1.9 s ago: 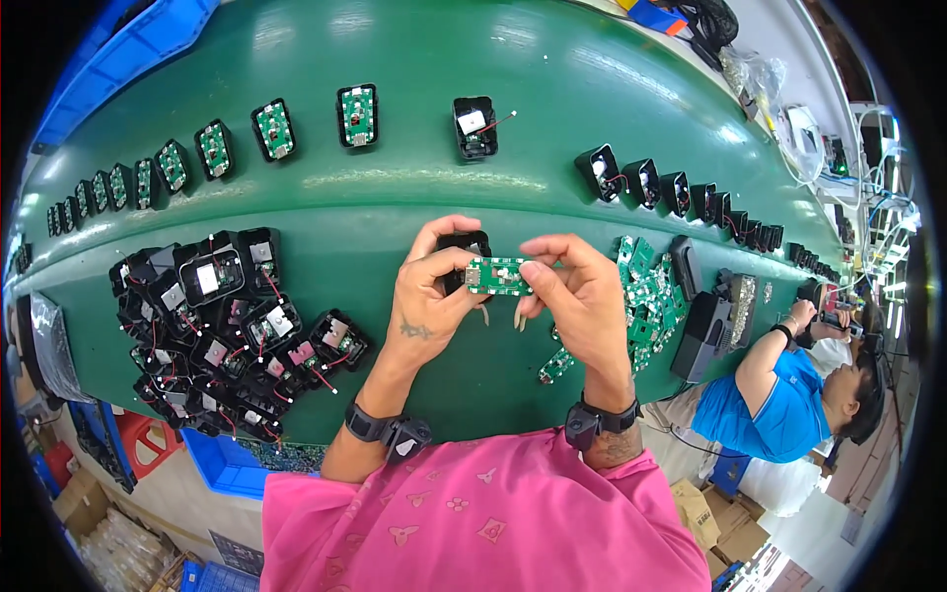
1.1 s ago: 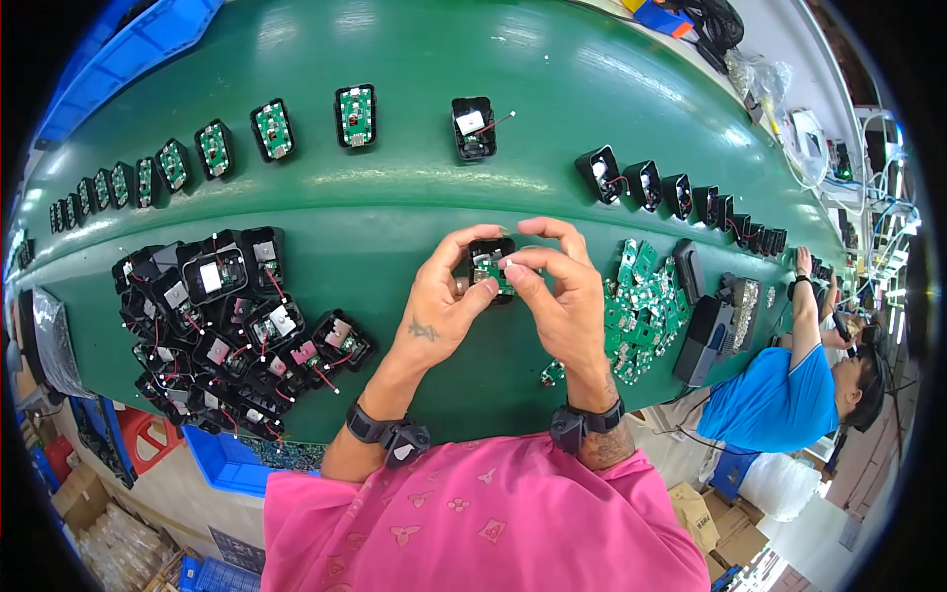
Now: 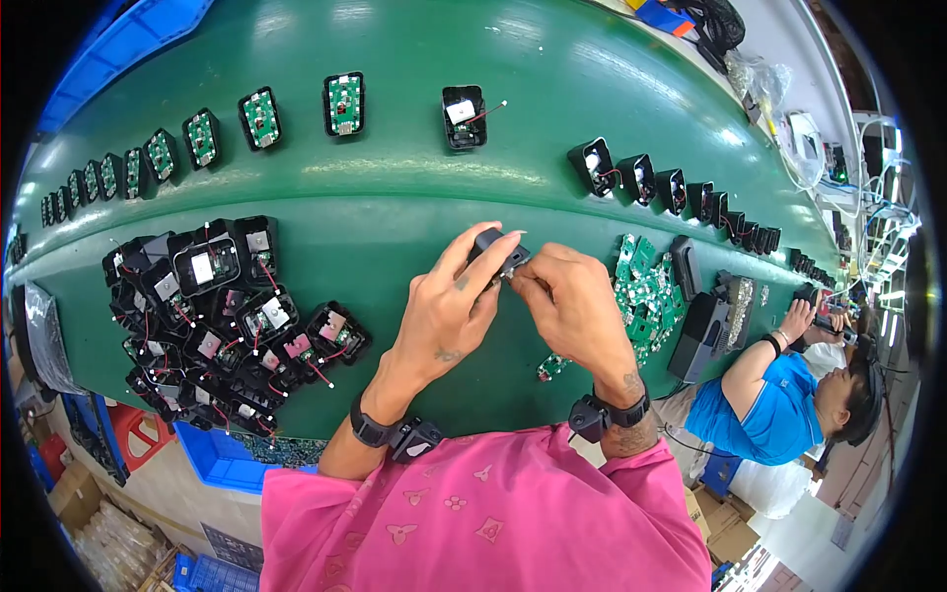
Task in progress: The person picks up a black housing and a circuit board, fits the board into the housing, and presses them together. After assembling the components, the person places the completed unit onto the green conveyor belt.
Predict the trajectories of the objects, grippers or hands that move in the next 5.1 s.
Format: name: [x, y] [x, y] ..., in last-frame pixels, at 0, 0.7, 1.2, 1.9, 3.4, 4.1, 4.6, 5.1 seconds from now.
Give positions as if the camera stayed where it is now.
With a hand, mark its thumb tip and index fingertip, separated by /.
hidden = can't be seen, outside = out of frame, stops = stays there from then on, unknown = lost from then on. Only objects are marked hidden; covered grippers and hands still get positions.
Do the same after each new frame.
black plastic housing: [499, 252] [496, 248] [499, 255] [499, 258] [484, 257] [480, 118] stops
green circuit board: [506, 271] [509, 262] [524, 279] [507, 283] [484, 256] [480, 116] stops
black plastic housing: [463, 117] [463, 117] [463, 117] [463, 117] [463, 117] [463, 117] [428, 154] [501, 257]
left hand: [490, 284]/[515, 234] [488, 273]/[487, 213] [497, 292]/[497, 230] [490, 276]/[494, 222] [468, 252]/[468, 223] [445, 231]/[426, 199] [438, 234]/[360, 179] [492, 269]/[497, 229]
right hand: [523, 283]/[525, 282] [526, 265]/[523, 264] [542, 250]/[537, 280] [514, 280]/[520, 294] [492, 252]/[487, 220] [492, 114]/[511, 91] [456, 171]/[414, 93] [583, 353]/[587, 317]

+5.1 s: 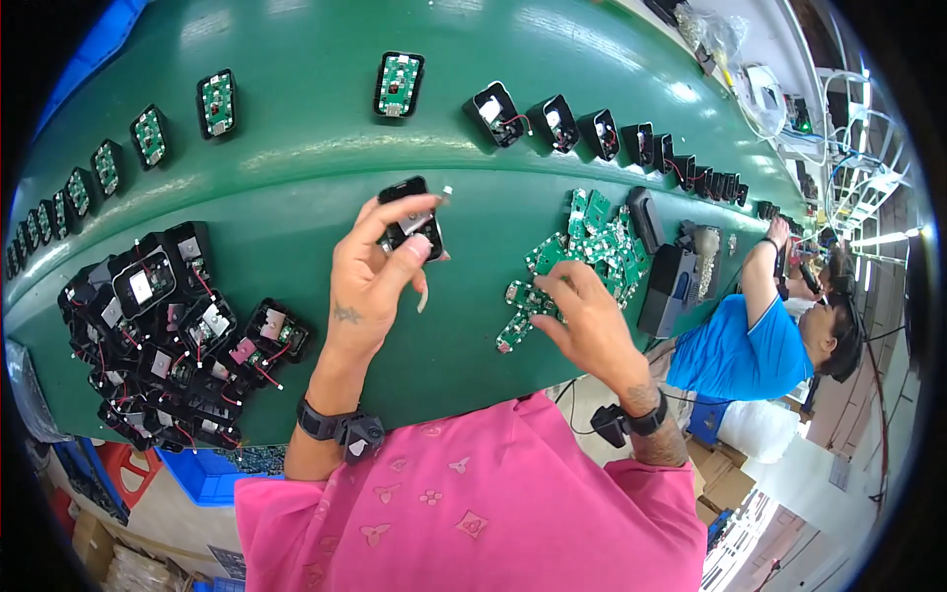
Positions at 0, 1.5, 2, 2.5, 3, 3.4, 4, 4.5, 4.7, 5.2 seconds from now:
black plastic housing: [411, 219] [473, 226] [475, 228] [471, 212] [480, 218] [480, 215] [466, 216] [461, 226] [450, 219] [444, 233]
green circuit board: hidden [472, 239] [465, 241] [468, 236] [468, 244] [475, 237] [455, 240] [456, 262] [453, 245] [441, 238]
left hand: [425, 242]/[427, 199] [458, 252]/[445, 184] [459, 254]/[454, 191] [444, 247]/[437, 184] [450, 253]/[455, 192] [450, 249]/[461, 197] [444, 259]/[448, 195] [429, 249]/[447, 193] [413, 238]/[424, 187] [422, 225]/[423, 202]
right hand: [544, 323]/[542, 284] [479, 251]/[485, 216] [479, 246]/[474, 237] [470, 254]/[476, 256] [476, 259]/[480, 260] [468, 250]/[477, 253] [468, 249]/[466, 249] [466, 251]/[468, 274] [459, 241]/[463, 259] [453, 234]/[462, 231]

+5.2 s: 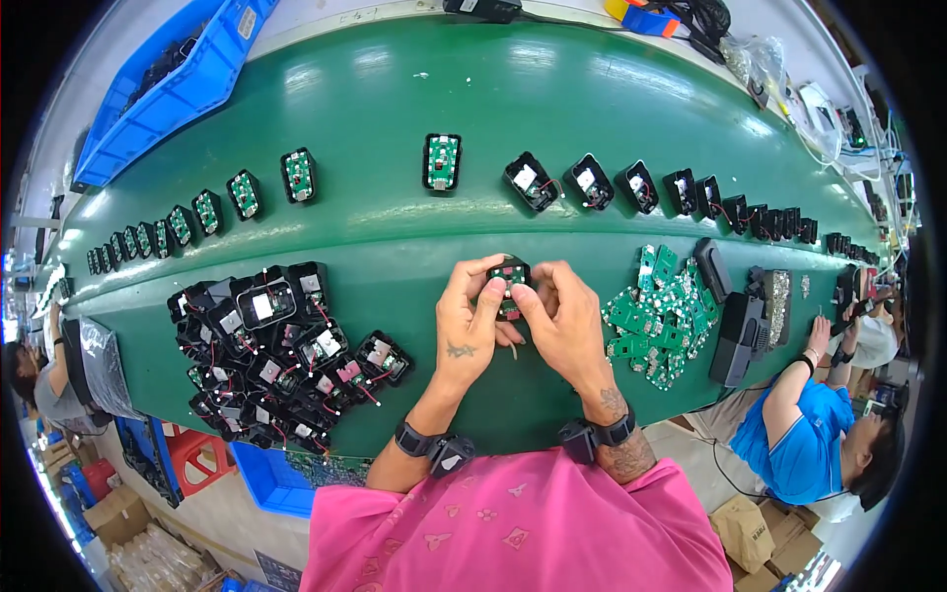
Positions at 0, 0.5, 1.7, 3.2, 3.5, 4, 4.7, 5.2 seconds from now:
black plastic housing: [507, 286] [484, 282] [341, 170] stops
green circuit board: [507, 290] [484, 282] [341, 169] stops
black plastic housing: [531, 182] [531, 182] [480, 278] [555, 314] [544, 308] [519, 290] [513, 285] [548, 288]
green circuit board: hidden hidden hidden [586, 330] [567, 297] [561, 293] [553, 309] [548, 307]
left hand: [497, 281]/[498, 261] [474, 276]/[471, 255] [522, 298]/[490, 237] [557, 330]/[545, 338] [555, 325]/[541, 332] [533, 306]/[532, 308] [520, 300]/[523, 307] [536, 314]/[533, 259]
right hand: [523, 288]/[532, 286] [497, 275]/[491, 245] [505, 289]/[519, 270] [598, 346]/[606, 322] [586, 344]/[591, 323] [563, 313]/[577, 291] [564, 312]/[558, 290] [558, 314]/[554, 292]

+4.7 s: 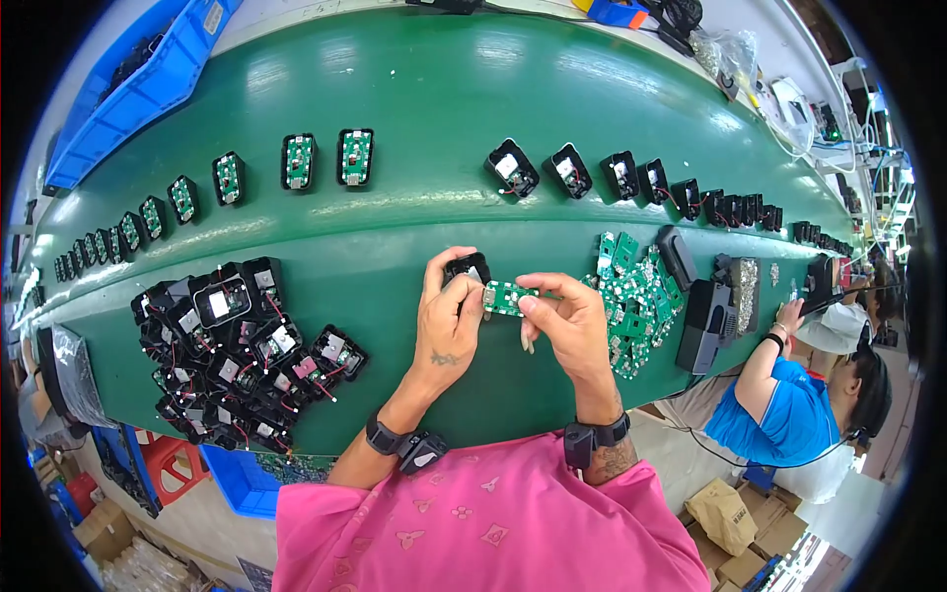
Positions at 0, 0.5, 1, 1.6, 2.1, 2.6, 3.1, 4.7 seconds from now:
black plastic housing: [466, 274] [501, 278] [509, 288] [489, 269] [498, 272] [485, 266] [485, 279] [455, 277]
green circuit board: [511, 299] [506, 297] [498, 302] [490, 288] [499, 291] [490, 277] [502, 286] [454, 277]
left hand: [478, 291]/[481, 298] [494, 304]/[491, 249] [503, 303]/[503, 258] [485, 296]/[482, 255] [485, 303]/[497, 266] [482, 286]/[473, 242] [486, 309]/[489, 257] [444, 277]/[436, 256]
right hand: [523, 302]/[517, 280] [517, 305]/[513, 282] [505, 304]/[502, 294] [500, 308]/[504, 310] [507, 310]/[511, 311] [511, 278]/[518, 282] [512, 292]/[514, 308] [458, 278]/[453, 244]

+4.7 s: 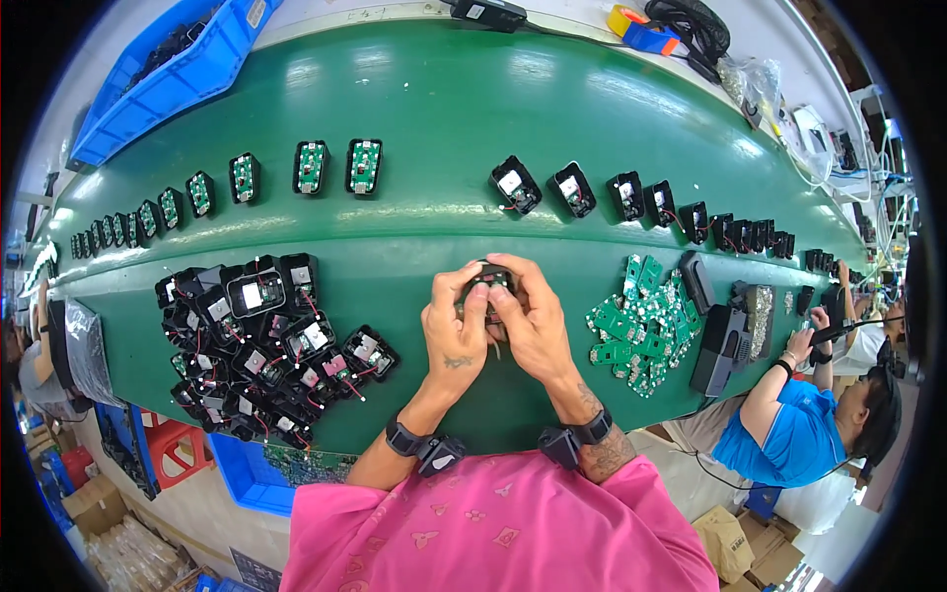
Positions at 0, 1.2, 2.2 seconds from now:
black plastic housing: [490, 289] [446, 270] [411, 185]
green circuit board: [490, 289] [443, 272] [411, 182]
left hand: [480, 288]/[473, 267] [426, 264]/[442, 261] [412, 275]/[412, 258]
right hand: [494, 290]/[491, 257] [458, 309]/[463, 257] [436, 199]/[459, 201]

